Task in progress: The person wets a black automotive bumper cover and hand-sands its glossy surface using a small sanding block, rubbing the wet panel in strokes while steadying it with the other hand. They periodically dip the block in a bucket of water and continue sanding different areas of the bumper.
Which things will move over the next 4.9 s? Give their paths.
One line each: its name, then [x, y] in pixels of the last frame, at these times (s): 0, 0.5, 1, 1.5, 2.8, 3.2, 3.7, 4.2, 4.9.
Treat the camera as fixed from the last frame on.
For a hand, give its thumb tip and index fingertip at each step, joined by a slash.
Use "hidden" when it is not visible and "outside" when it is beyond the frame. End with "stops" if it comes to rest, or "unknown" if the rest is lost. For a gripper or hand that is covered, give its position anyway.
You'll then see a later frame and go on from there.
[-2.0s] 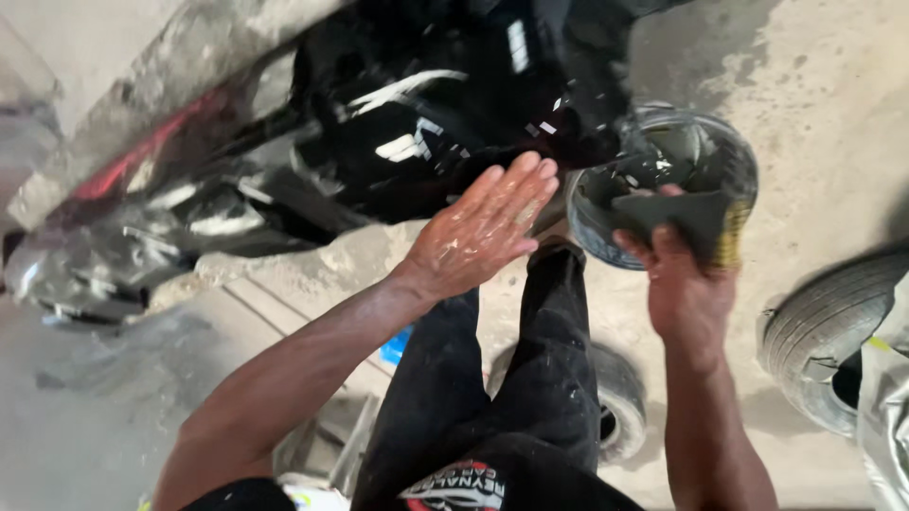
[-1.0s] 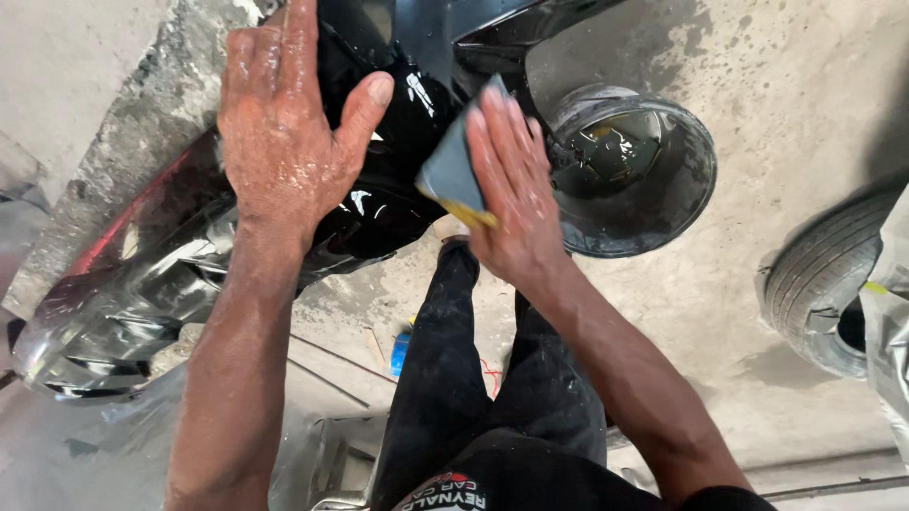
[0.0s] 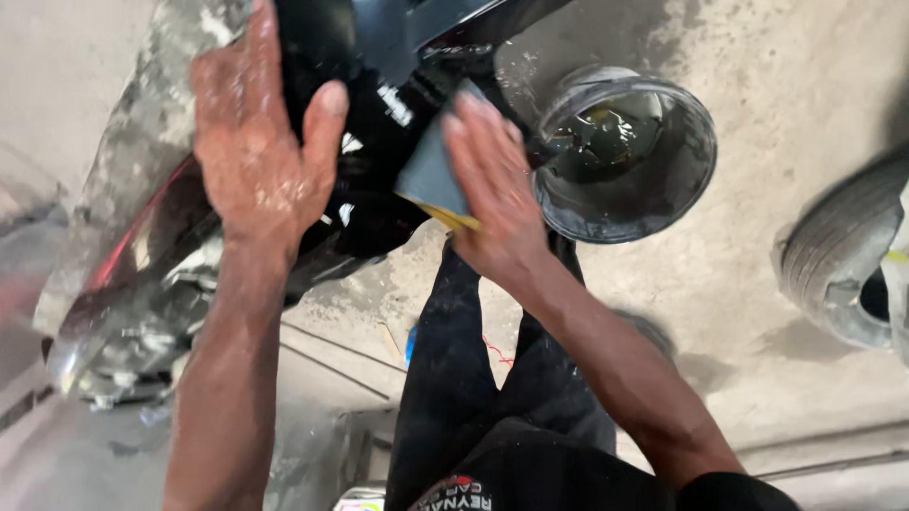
gray and yellow sandpaper block: [447, 168] [494, 188] [516, 193] [462, 184] [479, 166] [460, 130] [449, 165] [479, 200] [434, 194]
left hand: [334, 94]/[261, 21] [328, 110]/[258, 21] [323, 117]/[254, 29] [317, 123]/[253, 32] [322, 120]/[258, 38] [321, 121]/[264, 36] [325, 103]/[249, 18] [318, 95]/[250, 22] [307, 78]/[270, 24]
right hand: [447, 199]/[464, 124] [476, 201]/[491, 129] [490, 202]/[526, 133] [445, 203]/[490, 131] [480, 173]/[499, 101] [482, 172]/[484, 87] [434, 182]/[449, 106] [448, 201]/[459, 123] [440, 215]/[409, 141]

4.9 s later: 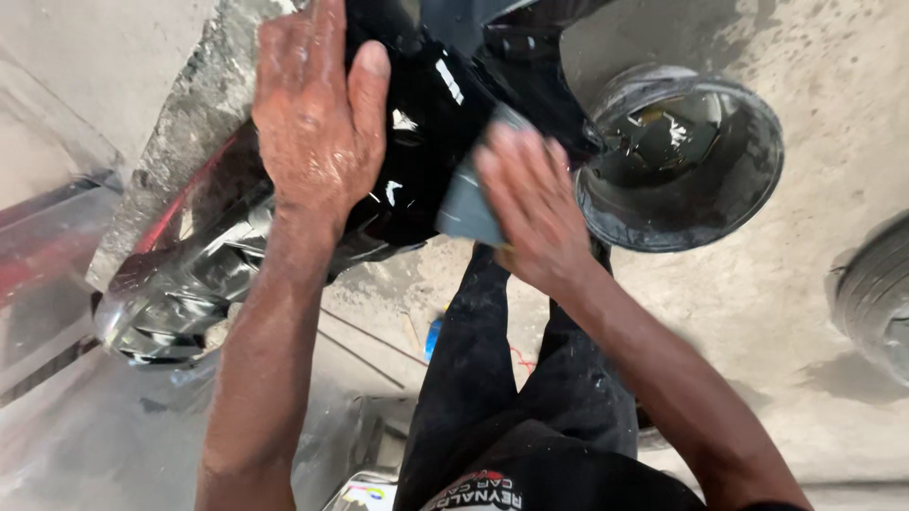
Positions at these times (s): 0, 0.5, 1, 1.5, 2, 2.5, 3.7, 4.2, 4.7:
gray and yellow sandpaper block: [483, 185] [490, 205] [419, 162] [435, 133] [457, 139] [506, 166] [524, 187] [467, 182] [545, 169]
left hand: [370, 55]/outside [367, 53]/[341, 7] [356, 57]/[332, 1] [381, 93]/outside [379, 103]/[303, 9] [373, 106]/[303, 13] [382, 113]/[302, 8] [364, 123]/[296, 17] [363, 106]/[299, 5]
right hand: [486, 206]/[464, 127] [464, 197]/[463, 130] [452, 190]/[433, 103] [441, 162]/[435, 48] [473, 185]/[500, 92] [480, 201]/[507, 107] [494, 185]/[546, 100] [486, 206]/[514, 113] [530, 188]/[566, 94]

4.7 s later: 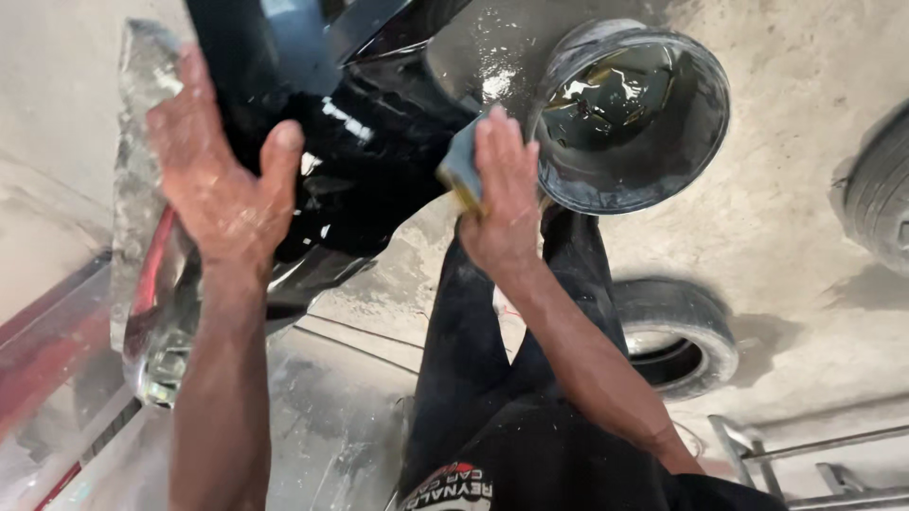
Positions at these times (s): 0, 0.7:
gray and yellow sandpaper block: [469, 162] [406, 215]
left hand: [284, 143]/[192, 69] [333, 92]/[197, 0]
right hand: [464, 181]/[464, 88] [417, 219]/[451, 115]

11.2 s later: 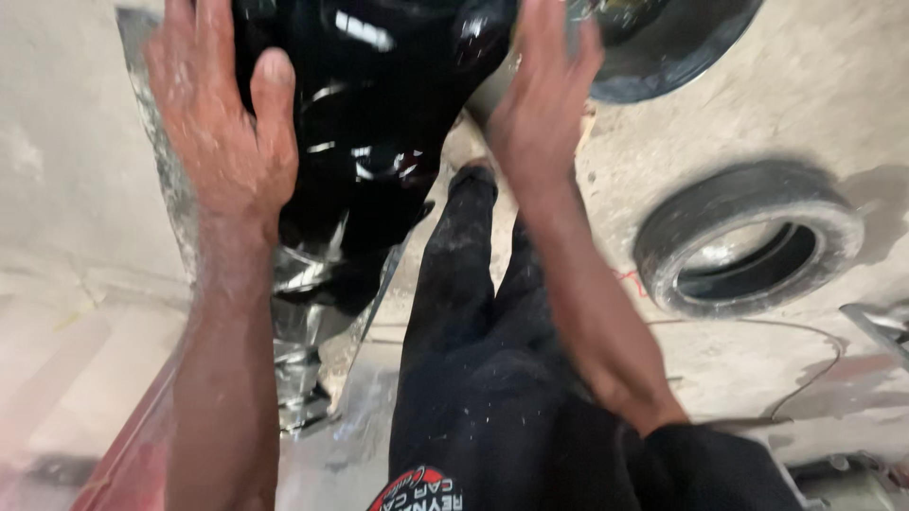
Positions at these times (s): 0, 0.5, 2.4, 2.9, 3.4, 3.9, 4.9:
gray and yellow sandpaper block: hidden [512, 62] [547, 11] [618, 84] hidden hidden [652, 15]
left hand: [279, 60]/outside [279, 62]/outside [282, 74]/outside [274, 91]/[208, 17] unknown
right hand: [523, 36]/outside [506, 68]/outside [522, 29]/outside [616, 56]/[608, 10] unknown

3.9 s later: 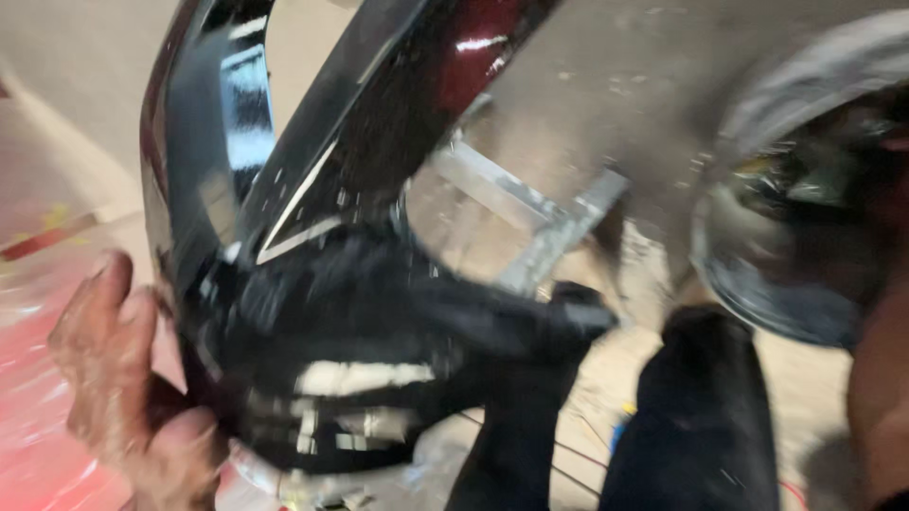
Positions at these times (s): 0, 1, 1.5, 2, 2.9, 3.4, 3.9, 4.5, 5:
gray and yellow sandpaper block: hidden [864, 459] [652, 333] [612, 336] [533, 242] [494, 242] [567, 366] [696, 313] [609, 367]
left hand: [188, 419]/[144, 298] [504, 402]/[523, 328] [293, 273]/[211, 188] [277, 306]/[167, 196] [299, 315]/[202, 198] [289, 315]/[217, 216] [266, 339]/[212, 224] [247, 349]/[227, 238] [256, 343]/[234, 232]
right hand: [846, 108]/[847, 93] [830, 457]/[873, 374] [610, 356]/[574, 299] [574, 332]/[532, 261] [522, 303]/[476, 235] [487, 324]/[426, 255] [554, 389]/[533, 339] [649, 378]/[639, 305] [622, 377]/[607, 311]

